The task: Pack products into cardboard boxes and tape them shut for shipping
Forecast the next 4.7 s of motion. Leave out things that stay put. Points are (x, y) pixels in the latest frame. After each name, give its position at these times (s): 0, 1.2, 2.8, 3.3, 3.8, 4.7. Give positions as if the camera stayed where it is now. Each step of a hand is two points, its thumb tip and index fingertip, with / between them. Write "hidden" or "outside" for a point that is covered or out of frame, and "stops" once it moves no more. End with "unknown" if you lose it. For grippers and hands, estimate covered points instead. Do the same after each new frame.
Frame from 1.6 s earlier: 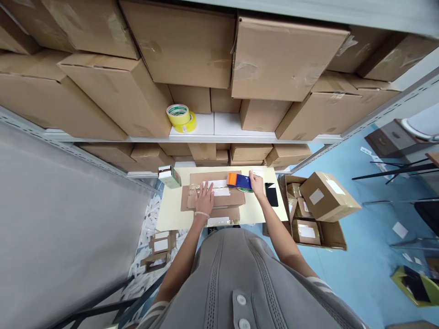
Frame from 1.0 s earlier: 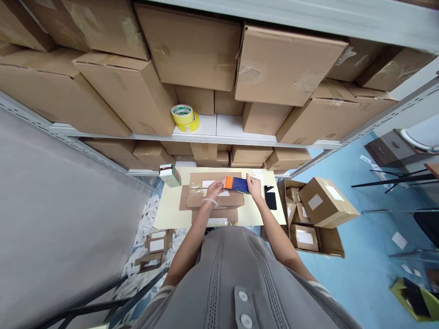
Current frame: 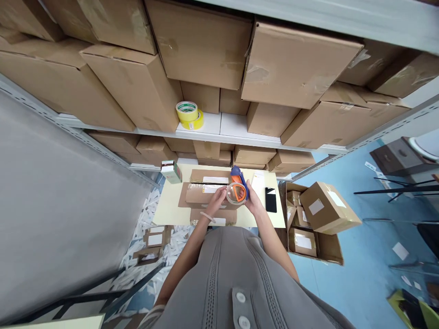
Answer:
orange and blue tape dispenser: (238, 186) (229, 189) (238, 194) (235, 189) (228, 189) (229, 189)
empty tape roll core: (236, 194) (224, 196) hidden hidden hidden hidden
right hand: (247, 179)/(238, 187) (235, 194)/(237, 191) (247, 195)/(244, 191) (238, 195)/(243, 183) (233, 199)/(228, 190) (235, 198)/(229, 189)

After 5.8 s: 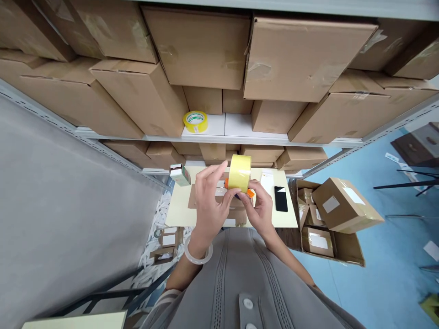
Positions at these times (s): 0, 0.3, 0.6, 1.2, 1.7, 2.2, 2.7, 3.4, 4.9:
yellowish packing tape roll: (239, 173) (243, 174) (249, 176) (259, 178) (259, 180) (253, 183) stops
left hand: (240, 189)/(228, 165) (243, 186)/(243, 164) (249, 187)/(253, 172) (258, 200)/(266, 199) (264, 202)/(256, 182) (264, 202)/(260, 194) (262, 203)/(265, 198) (256, 203)/(260, 205) (261, 203)/(253, 205)
right hand: (240, 194)/(238, 189) (246, 195)/(242, 194) (253, 197)/(246, 197) (255, 200)/(251, 201) (259, 199)/(252, 203) (254, 198)/(250, 199) (259, 202)/(263, 198) (266, 204)/(265, 205) (260, 205)/(258, 206)

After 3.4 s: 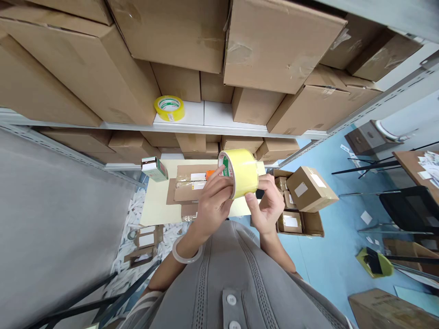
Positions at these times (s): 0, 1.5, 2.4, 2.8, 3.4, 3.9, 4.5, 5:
yellowish packing tape roll: (239, 173) (236, 174) (240, 169) (218, 180) (226, 174) (229, 178) (223, 179) (230, 177)
left hand: (239, 193)/(243, 194) (244, 192)/(237, 195) (237, 188)/(240, 193) (219, 174)/(213, 183) (233, 183)/(228, 177) (242, 192)/(234, 182) (223, 174)/(227, 172) (241, 190)/(237, 177)
right hand: (249, 193)/(248, 194) (243, 194)/(241, 195) (240, 191)/(244, 189) (230, 191)/(231, 187) (238, 185)/(238, 186) (249, 185)/(238, 181) (227, 194)/(227, 175) (243, 188)/(237, 171)

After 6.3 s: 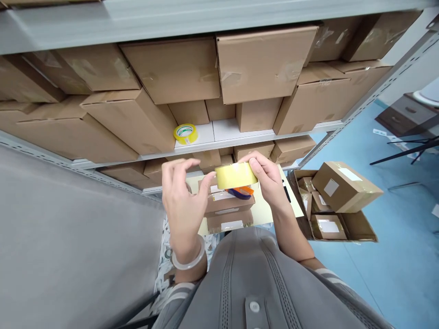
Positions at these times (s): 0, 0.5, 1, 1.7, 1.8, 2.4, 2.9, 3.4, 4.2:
yellowish packing tape roll: (237, 175) (244, 182) (249, 180) (257, 183) (258, 183) (257, 181) (259, 183) (258, 187) (256, 185)
left hand: (213, 173)/(204, 166) (242, 186)/(242, 173) (247, 175)/(249, 177) (251, 182)/(244, 187) (251, 181)/(245, 186) (249, 177)/(249, 184) (259, 185)/(254, 187) (254, 196)/(252, 194) (250, 193)/(252, 192)
right hand: (251, 160)/(237, 166) (255, 163)/(246, 163) (264, 160)/(256, 158) (276, 158)/(264, 160) (278, 159)/(265, 161) (273, 158)/(263, 162) (275, 156)/(267, 161) (263, 160)/(259, 164) (258, 160)/(255, 163)

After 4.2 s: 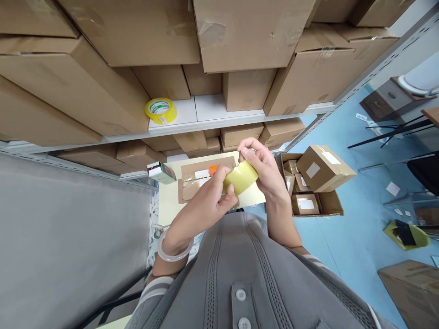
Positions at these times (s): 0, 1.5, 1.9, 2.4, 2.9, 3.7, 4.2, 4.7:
yellowish packing tape roll: (240, 177) (240, 169) (239, 171) (242, 170) (251, 176) (240, 173) (238, 172) (232, 180)
left hand: (234, 186)/(235, 185) (223, 171)/(223, 176) (202, 161)/(207, 167) (209, 164)/(214, 165) (172, 154)/(182, 157) (199, 196)/(203, 195) (202, 190)/(198, 182) (224, 184)/(226, 170)
right hand: (244, 148)/(241, 151) (259, 157)/(258, 154) (263, 154)/(261, 153) (264, 143)/(260, 146) (264, 142)/(263, 150) (248, 149)/(251, 156) (249, 148)/(249, 154) (246, 156)/(246, 158)

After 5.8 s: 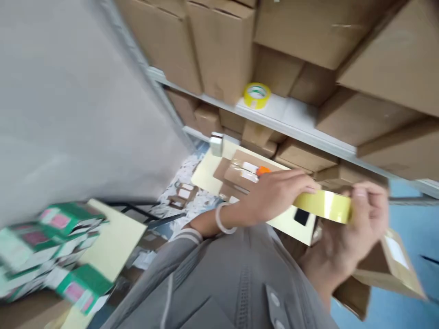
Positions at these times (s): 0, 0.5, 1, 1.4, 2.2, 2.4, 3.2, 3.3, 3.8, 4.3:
yellowish packing tape roll: (324, 205) (289, 190) (285, 190) (258, 186) (277, 201) (287, 204) (312, 210) (314, 209) (318, 207) (314, 210)
left hand: (295, 188)/(309, 194) (271, 181)/(284, 180) (263, 182)/(280, 181) (244, 182)/(252, 178) (258, 187)/(268, 191) (271, 187)/(278, 195) (305, 204)/(311, 194) (304, 202)/(314, 193) (303, 204)/(319, 191) (299, 201)/(318, 200)
right hand: (340, 184)/(341, 187) (315, 173)/(317, 172) (307, 178)/(313, 175) (279, 170)/(280, 169) (312, 185)/(305, 185) (329, 193)/(320, 191) (358, 186)/(338, 192) (358, 184)/(339, 193) (354, 180)/(335, 190) (347, 180)/(333, 194)

